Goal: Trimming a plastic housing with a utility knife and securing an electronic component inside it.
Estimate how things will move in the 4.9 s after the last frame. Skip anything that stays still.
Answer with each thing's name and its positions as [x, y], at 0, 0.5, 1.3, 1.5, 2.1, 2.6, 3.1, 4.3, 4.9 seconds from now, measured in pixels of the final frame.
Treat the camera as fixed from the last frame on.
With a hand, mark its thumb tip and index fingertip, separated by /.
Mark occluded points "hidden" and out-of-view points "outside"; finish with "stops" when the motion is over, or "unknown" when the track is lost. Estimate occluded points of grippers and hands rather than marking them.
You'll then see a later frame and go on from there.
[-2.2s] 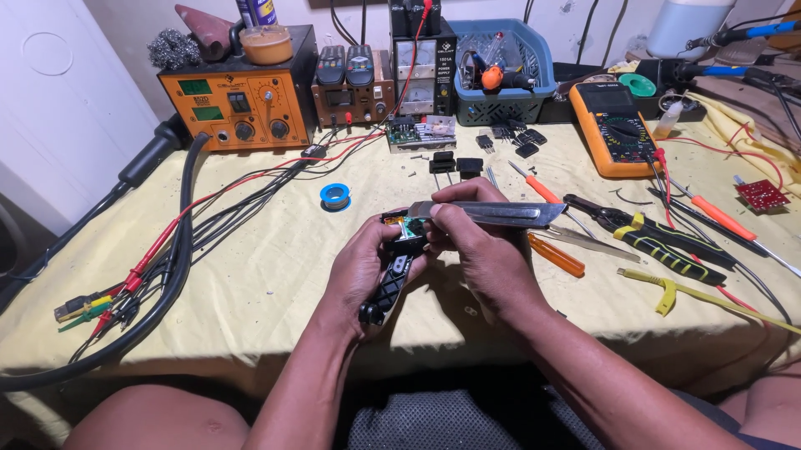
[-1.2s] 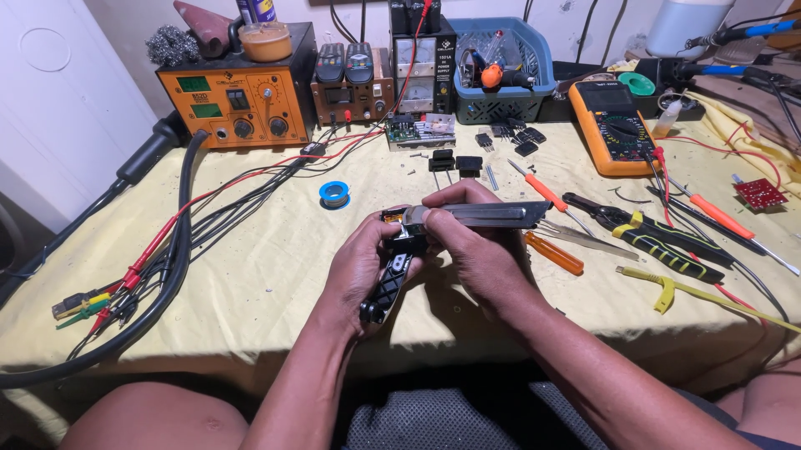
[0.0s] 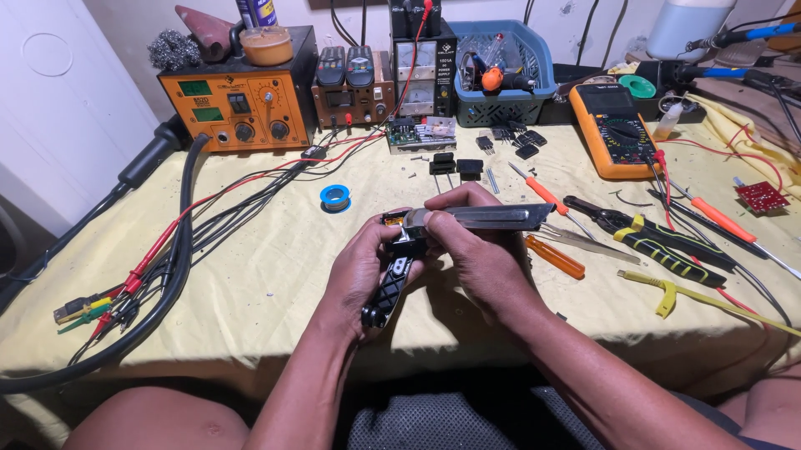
left hand: [406, 224]/[412, 210] [406, 225]/[412, 210] [405, 224]/[411, 212] [404, 226]/[410, 214] [404, 225]/[410, 212] [403, 223]/[408, 212] [402, 222]/[405, 210] [404, 237]/[405, 223] [397, 237]/[398, 224]

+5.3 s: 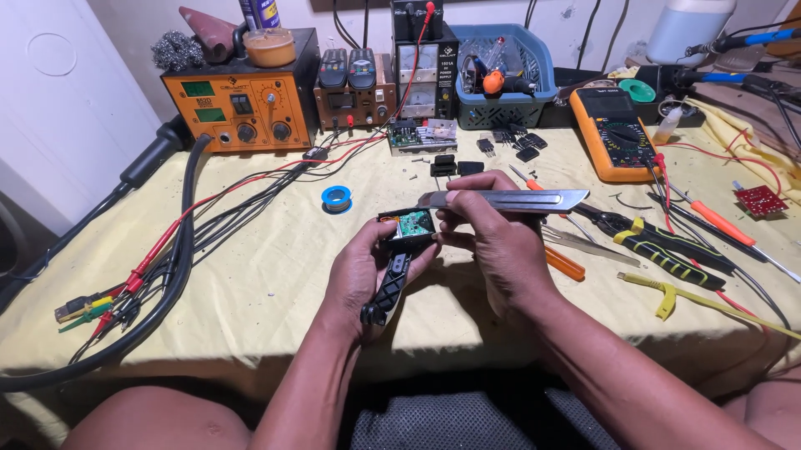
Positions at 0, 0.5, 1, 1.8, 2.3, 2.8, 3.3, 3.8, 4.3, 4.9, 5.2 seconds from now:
silver utility knife: [504, 200] [546, 170] [570, 153] [521, 196] [505, 205] [498, 214] [509, 204] [485, 218] [451, 221] [439, 212] [440, 210]
left hand: [399, 223]/[401, 216] [407, 229]/[408, 223] [405, 220]/[410, 220] [405, 221]/[408, 215] [406, 222]/[412, 211] [395, 215]/[407, 210] [407, 222]/[412, 210] [387, 215]/[404, 204] [384, 213]/[400, 199] [389, 213]/[396, 200] [390, 216]/[399, 201]
right hand: [446, 196]/[446, 184] [486, 165]/[488, 155] [510, 145]/[511, 138] [458, 198]/[461, 183] [442, 207]/[446, 193] [442, 190]/[446, 166] [462, 165]/[447, 155] [439, 193]/[444, 176] [402, 218]/[434, 199] [394, 234]/[426, 196] [395, 229]/[432, 194]

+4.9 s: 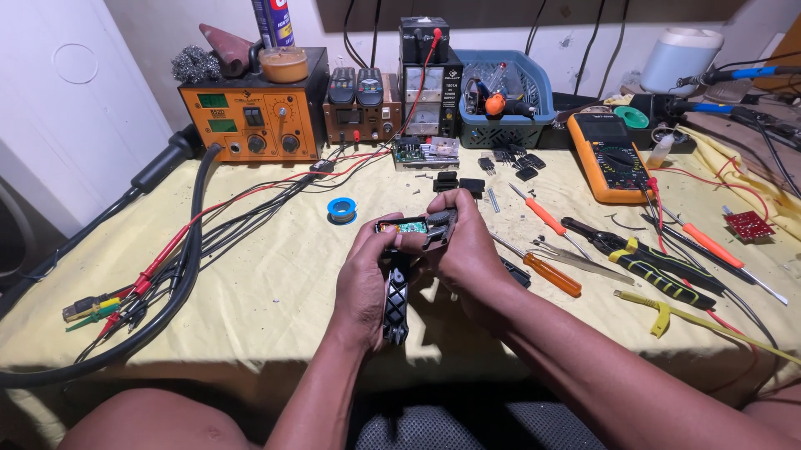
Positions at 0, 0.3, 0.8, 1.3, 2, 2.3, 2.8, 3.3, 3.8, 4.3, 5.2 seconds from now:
silver utility knife: [441, 228] [442, 225] [460, 200] [616, 84] [544, 93] [535, 92] hidden hidden hidden hidden hidden
left hand: [393, 226]/[400, 214] [394, 229]/[403, 215] [400, 226]/[399, 217] [394, 236]/[400, 239] [412, 237]/[408, 229] [408, 238]/[410, 228] [413, 240]/[409, 224] [365, 227]/[392, 216] [351, 241]/[380, 220] [365, 246]/[378, 223] [366, 254]/[382, 220]
right hand: [397, 247]/[429, 212] [398, 242]/[435, 209] [438, 188]/[453, 176] [595, 69]/[580, 100] [550, 101]/[551, 110] [548, 90]/[553, 100] [545, 107]/[532, 104] [510, 134]/[496, 130] [440, 304]/[449, 296] [468, 269]/[461, 269] [390, 274]/[401, 262]

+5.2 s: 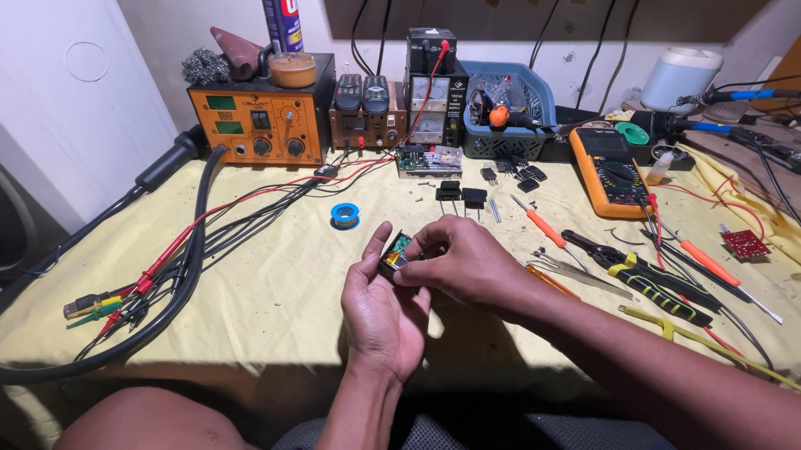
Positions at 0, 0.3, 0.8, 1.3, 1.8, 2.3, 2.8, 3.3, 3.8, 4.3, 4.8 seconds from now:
black plastic housing with circuit board and mounting arm: [402, 260] [398, 258] [394, 258] [392, 257] [391, 256] [395, 260] [392, 260] [393, 260] [394, 260] [390, 259] [418, 269]
left hand: [373, 256]/[390, 224] [374, 256]/[389, 222] [371, 255]/[388, 221] [370, 254]/[389, 220] [370, 250]/[388, 218] [370, 255]/[388, 222] [366, 255]/[388, 225] [364, 261]/[384, 230] [365, 255]/[391, 226] [362, 256]/[386, 228] [359, 246]/[395, 231]
right hand: [397, 277]/[408, 266] [405, 272]/[404, 273] [404, 262]/[409, 258] [408, 252]/[413, 253] [405, 257]/[402, 261] [401, 264]/[399, 265] [395, 278]/[391, 266] [395, 283]/[385, 271] [399, 284]/[397, 273] [395, 287]/[395, 277] [486, 206]/[477, 209]

